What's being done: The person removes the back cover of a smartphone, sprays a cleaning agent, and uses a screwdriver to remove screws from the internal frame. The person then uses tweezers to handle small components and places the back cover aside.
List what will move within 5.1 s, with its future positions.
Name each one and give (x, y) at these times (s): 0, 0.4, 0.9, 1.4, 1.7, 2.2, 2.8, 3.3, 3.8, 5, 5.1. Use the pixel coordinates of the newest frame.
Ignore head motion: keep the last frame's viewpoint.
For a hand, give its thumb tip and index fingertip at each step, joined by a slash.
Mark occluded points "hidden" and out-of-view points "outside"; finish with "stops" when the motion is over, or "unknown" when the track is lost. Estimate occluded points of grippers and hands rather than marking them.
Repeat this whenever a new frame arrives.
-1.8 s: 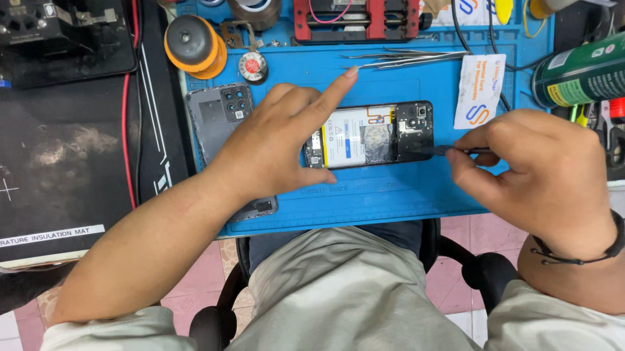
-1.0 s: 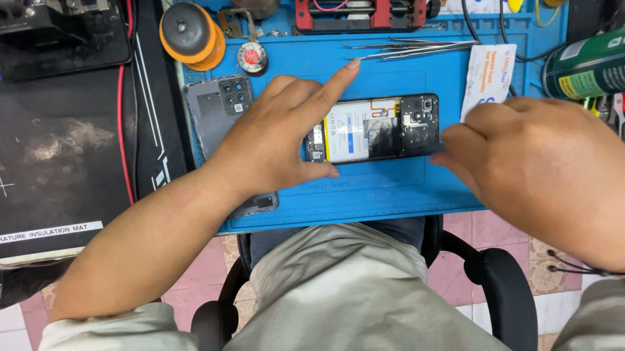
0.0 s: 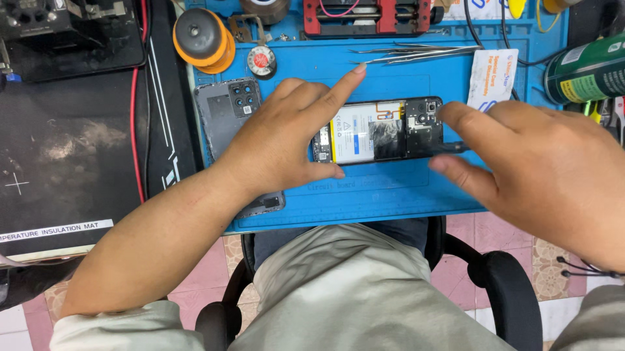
precision screwdriver: (461, 147) (455, 150) (450, 126) (453, 113) (470, 109) (502, 142) (488, 150) (459, 152) (477, 149) stops
left hand: (333, 179)/(361, 69) (340, 178)/(363, 89) (357, 147)/(357, 122) (308, 71)/(305, 61) (304, 68)/(305, 49) (350, 177)/(379, 84) (344, 173)/(373, 79) (343, 173)/(371, 78) (343, 174)/(370, 79) (345, 173)/(369, 86) (347, 172)/(366, 93)
right hand: (447, 163)/(443, 122) (467, 161)/(469, 145) (459, 129)/(469, 113) (454, 114)/(468, 106) (476, 111)/(494, 101) (499, 142)/(518, 135) (485, 147)/(501, 146) (467, 167)/(494, 156) (474, 160)/(468, 124) (480, 165)/(483, 153) (491, 166)/(492, 154)

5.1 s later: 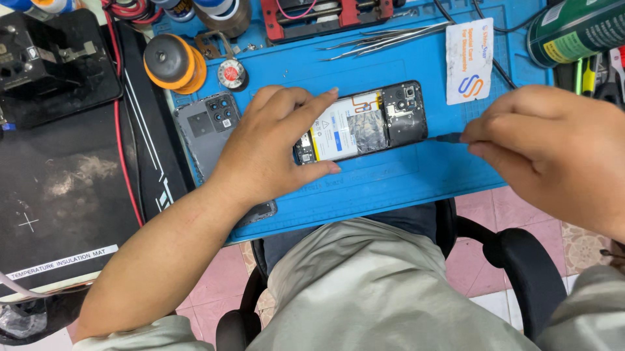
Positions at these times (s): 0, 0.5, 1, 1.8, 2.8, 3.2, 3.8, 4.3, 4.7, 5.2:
precision screwdriver: (461, 137) (509, 115) (481, 100) (462, 93) (461, 105) (448, 103) (432, 94) (502, 74) (474, 81) (446, 86)
left hand: (333, 174)/(336, 93) (332, 163)/(335, 114) (333, 167)/(337, 100) (334, 167)/(338, 99) (334, 164)/(334, 109) (337, 141)/(334, 116) (284, 85)/(278, 73) (302, 100)/(293, 83) (335, 181)/(341, 88) (336, 177)/(340, 124)
right hand: (480, 148)/(477, 137) (505, 119)/(522, 108) (471, 96)/(489, 86) (463, 101)/(445, 62) (482, 112)/(475, 100) (462, 105)/(471, 91) (435, 92)/(448, 81) (494, 79)/(515, 63) (475, 83)/(489, 70) (457, 84)/(497, 68)

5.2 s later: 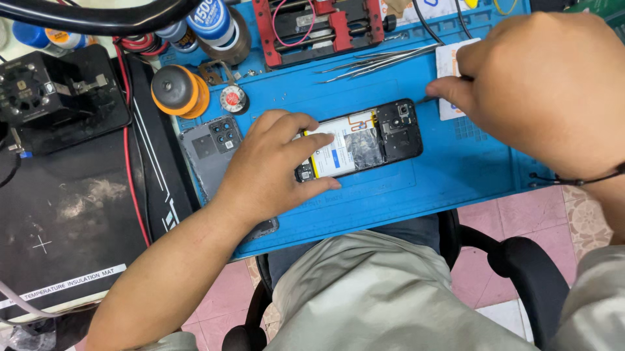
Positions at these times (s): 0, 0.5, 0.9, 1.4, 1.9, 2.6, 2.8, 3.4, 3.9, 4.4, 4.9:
precision screwdriver: (430, 98) (443, 84) (435, 94) (461, 83) (461, 92) (410, 93) (436, 84) (448, 85) (438, 82) (428, 80) (436, 84)
left hand: (330, 189)/(330, 139) (330, 190)/(328, 141) (330, 192)/(326, 142) (329, 192)/(325, 143) (325, 155)/(320, 135) (280, 111)/(275, 105) (273, 103)/(272, 95) (328, 198)/(320, 98) (325, 195)/(321, 96) (326, 194)/(321, 96) (328, 191)/(325, 103)
right hand: (440, 95)/(477, 78) (436, 99)/(417, 52) (440, 91)/(439, 37) (436, 93)/(448, 44) (465, 90)/(471, 76) (417, 93)/(423, 80) (444, 81)/(454, 69) (445, 81)/(462, 78) (423, 96)/(453, 77) (426, 92)/(420, 55) (429, 99)/(420, 49)

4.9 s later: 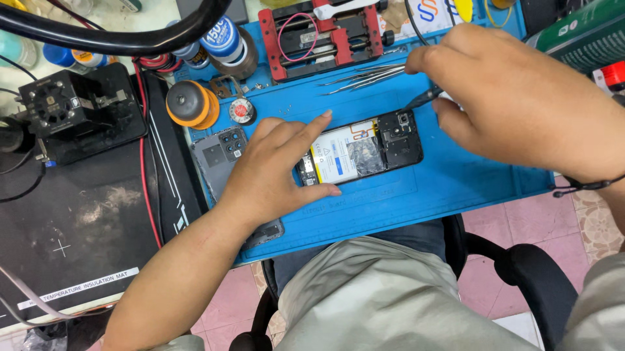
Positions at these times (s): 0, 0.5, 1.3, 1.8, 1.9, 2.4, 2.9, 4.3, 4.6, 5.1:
precision screwdriver: (432, 94) (427, 97) (434, 107) (412, 106) (400, 107) (393, 104) (399, 101) (407, 103) (384, 113) (400, 97)
left hand: (332, 197)/(328, 113) (333, 197)/(329, 121) (329, 181)/(319, 129) (329, 195)/(321, 117) (330, 195)/(322, 117) (330, 195)/(323, 116) (330, 194)/(323, 115) (318, 156)/(309, 132) (313, 148)/(310, 136) (277, 119)/(269, 115)
right hand: (426, 108)/(415, 62) (432, 103)/(421, 74) (435, 104)/(449, 94) (416, 101)/(429, 92) (404, 102)/(423, 91) (399, 103)/(396, 66) (405, 112)/(382, 62) (420, 97)/(425, 93) (396, 108)/(400, 100) (409, 92)/(416, 87)

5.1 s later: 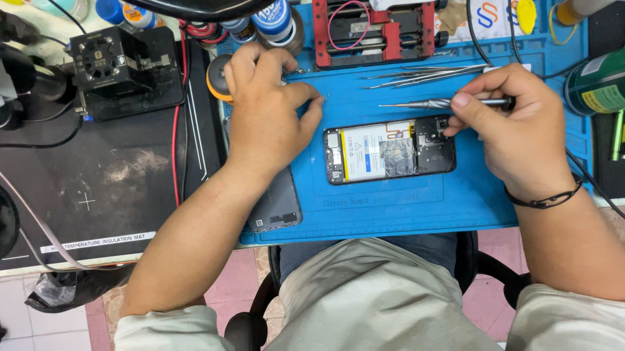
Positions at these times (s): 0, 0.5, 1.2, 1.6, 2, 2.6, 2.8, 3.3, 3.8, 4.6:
precision screwdriver: (447, 103) (511, 97) (495, 106) (471, 113) (472, 112) (509, 104) (506, 99) (427, 118) (457, 99) (364, 125)
left hand: (319, 105)/(313, 99) (347, 161)/(347, 115) (341, 196)/(340, 153) (344, 198)/(342, 154) (347, 195)/(343, 145) (353, 179)/(345, 137) (354, 164)/(346, 138) (345, 134)/(343, 123) (316, 103)/(315, 88) (333, 197)/(328, 77)
right hand: (458, 99)/(465, 95) (506, 95)/(525, 90) (489, 110)/(505, 101) (478, 109)/(492, 90) (470, 124)/(471, 91) (511, 118)/(517, 97) (511, 100)/(522, 85) (442, 117)/(447, 107) (467, 99)/(480, 90) (371, 132)/(373, 120)

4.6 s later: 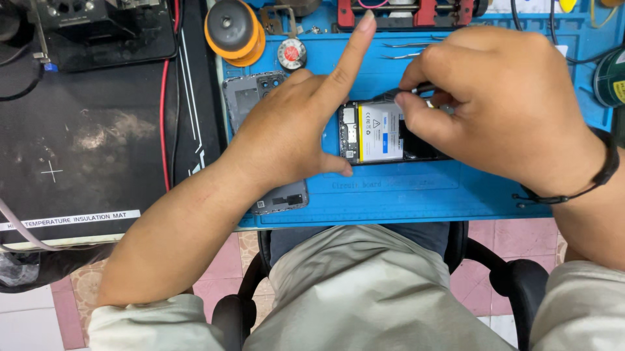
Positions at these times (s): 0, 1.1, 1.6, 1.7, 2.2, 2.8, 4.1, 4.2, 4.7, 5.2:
precision screwdriver: (398, 94) (368, 95) hidden hidden hidden (361, 101) (371, 95) (384, 90) (446, 75) (454, 63)
left hand: (343, 175)/(366, 28) (343, 178)/(359, 29) (346, 178)/(366, 75) (345, 178)/(370, 83) (348, 177)/(357, 96) (346, 176)/(355, 59) (347, 178)/(362, 52) (352, 178)/(364, 49) (354, 108)/(367, 32) (362, 91)/(378, 18)
right hand: (406, 102)/(413, 88) (387, 108)/(378, 76) (367, 105)/(387, 84) (373, 105)/(394, 86) (362, 105)/(388, 75) (378, 108)/(382, 82) (382, 100)/(380, 84) (403, 101)/(396, 81) (455, 84)/(457, 58) (461, 70)/(470, 46)

